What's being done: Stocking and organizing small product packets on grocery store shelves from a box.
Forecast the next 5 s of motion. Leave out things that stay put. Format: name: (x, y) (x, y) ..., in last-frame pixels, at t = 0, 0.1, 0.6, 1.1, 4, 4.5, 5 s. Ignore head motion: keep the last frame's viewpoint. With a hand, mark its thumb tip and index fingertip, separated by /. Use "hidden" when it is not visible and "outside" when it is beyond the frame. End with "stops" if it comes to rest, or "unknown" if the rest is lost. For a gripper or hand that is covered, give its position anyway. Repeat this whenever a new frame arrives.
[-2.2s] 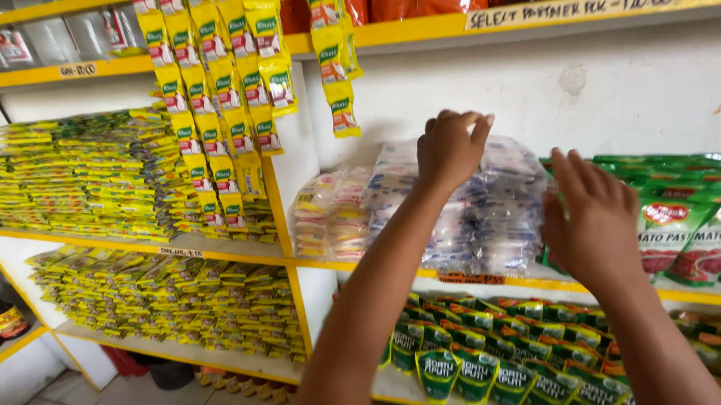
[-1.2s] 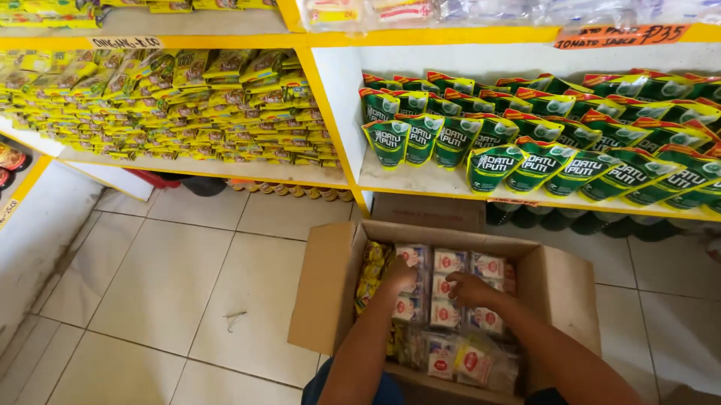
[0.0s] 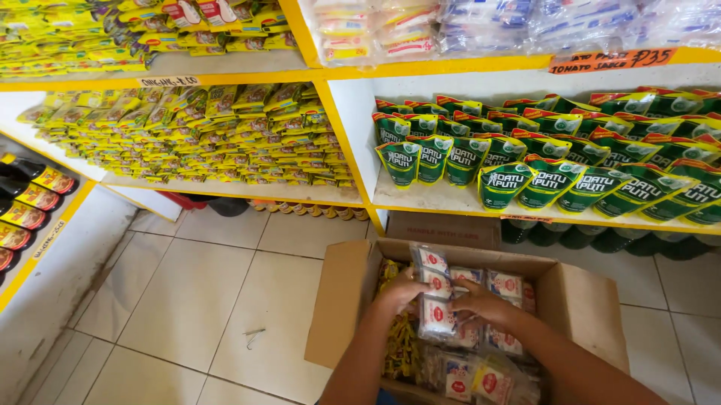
clear pack of white, red and blue sachets: (434, 291) (430, 290) (424, 259) (437, 237) (472, 250) (474, 246) (493, 213)
left hand: (432, 289)/(424, 273) (428, 284)/(419, 269) (419, 260)/(409, 243) (433, 245)/(417, 220) (459, 262)/(442, 231) (463, 256)/(447, 224) (465, 218)/(445, 169)
right hand: (448, 308)/(452, 283) (444, 308)/(449, 278) (442, 318)/(450, 248) (466, 283)/(473, 237) unknown

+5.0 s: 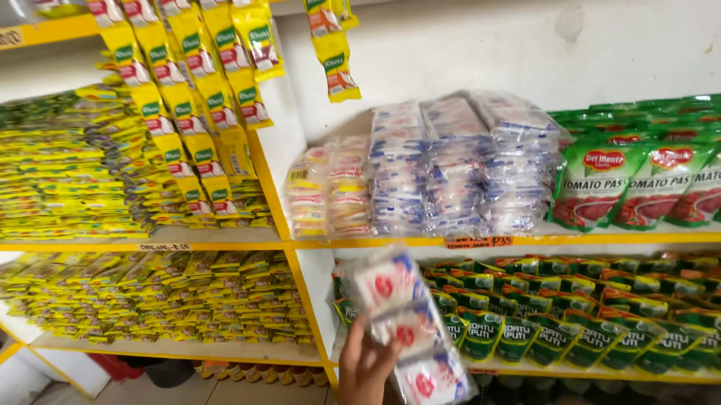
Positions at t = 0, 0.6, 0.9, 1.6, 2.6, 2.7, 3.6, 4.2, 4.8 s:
clear pack of white, red and blue sachets: (406, 332) (469, 107) (458, 104) hidden hidden hidden hidden hidden hidden
left hand: (396, 344)/(381, 308) (447, 94)/(427, 105) (438, 97)/(417, 107) unknown

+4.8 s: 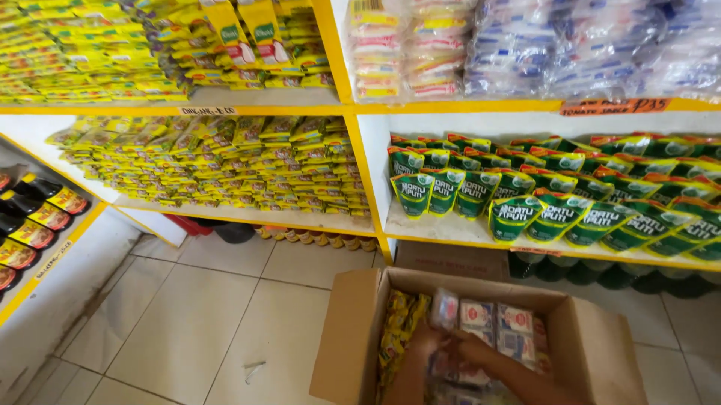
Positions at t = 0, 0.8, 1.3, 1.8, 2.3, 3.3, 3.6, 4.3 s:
clear pack of white, red and blue sachets: (443, 324) (430, 262) (583, 93) outside outside hidden hidden hidden
clear pack of white, red and blue sachets: (477, 326) (477, 326) (477, 326) (477, 326) (477, 326) (477, 326) (477, 343) (490, 346)
left hand: (448, 326)/(442, 315) (421, 267)/(414, 248) (578, 64)/(569, 18) outside outside (464, 306)/(461, 305) (467, 345)/(445, 332) (484, 356)/(478, 345)

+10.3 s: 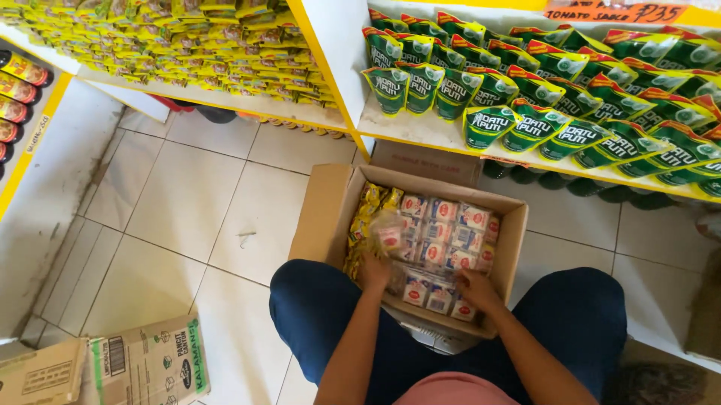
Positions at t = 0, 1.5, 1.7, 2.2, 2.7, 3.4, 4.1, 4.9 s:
clear pack of white, red and blue sachets: (437, 296) (553, 221) hidden hidden hidden hidden hidden hidden
clear pack of white, red and blue sachets: hidden hidden hidden hidden hidden hidden (436, 314) (432, 284)
left hand: (387, 256)/(375, 251) (495, 211)/(457, 139) outside unknown

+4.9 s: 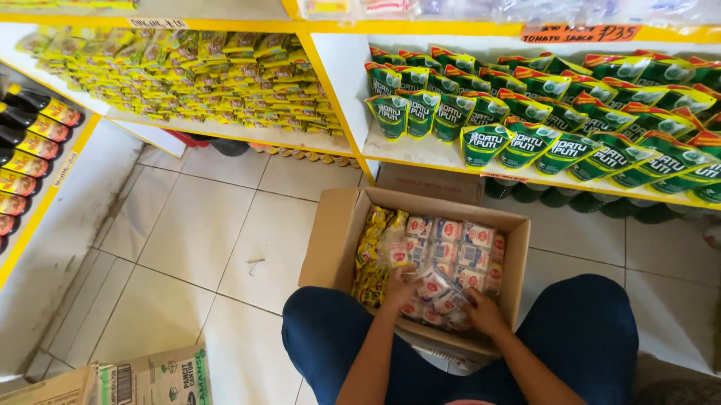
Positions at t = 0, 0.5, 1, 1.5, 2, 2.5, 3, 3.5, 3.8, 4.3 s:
clear pack of white, red and blue sachets: (442, 292) (433, 258) (505, 141) outside outside outside outside hidden hidden hidden
left hand: (424, 283)/(416, 271) (432, 287)/(416, 258) (475, 148)/(460, 71) outside outside outside outside (373, 214)/(375, 208) (398, 267)/(399, 268) (417, 289)/(414, 286)

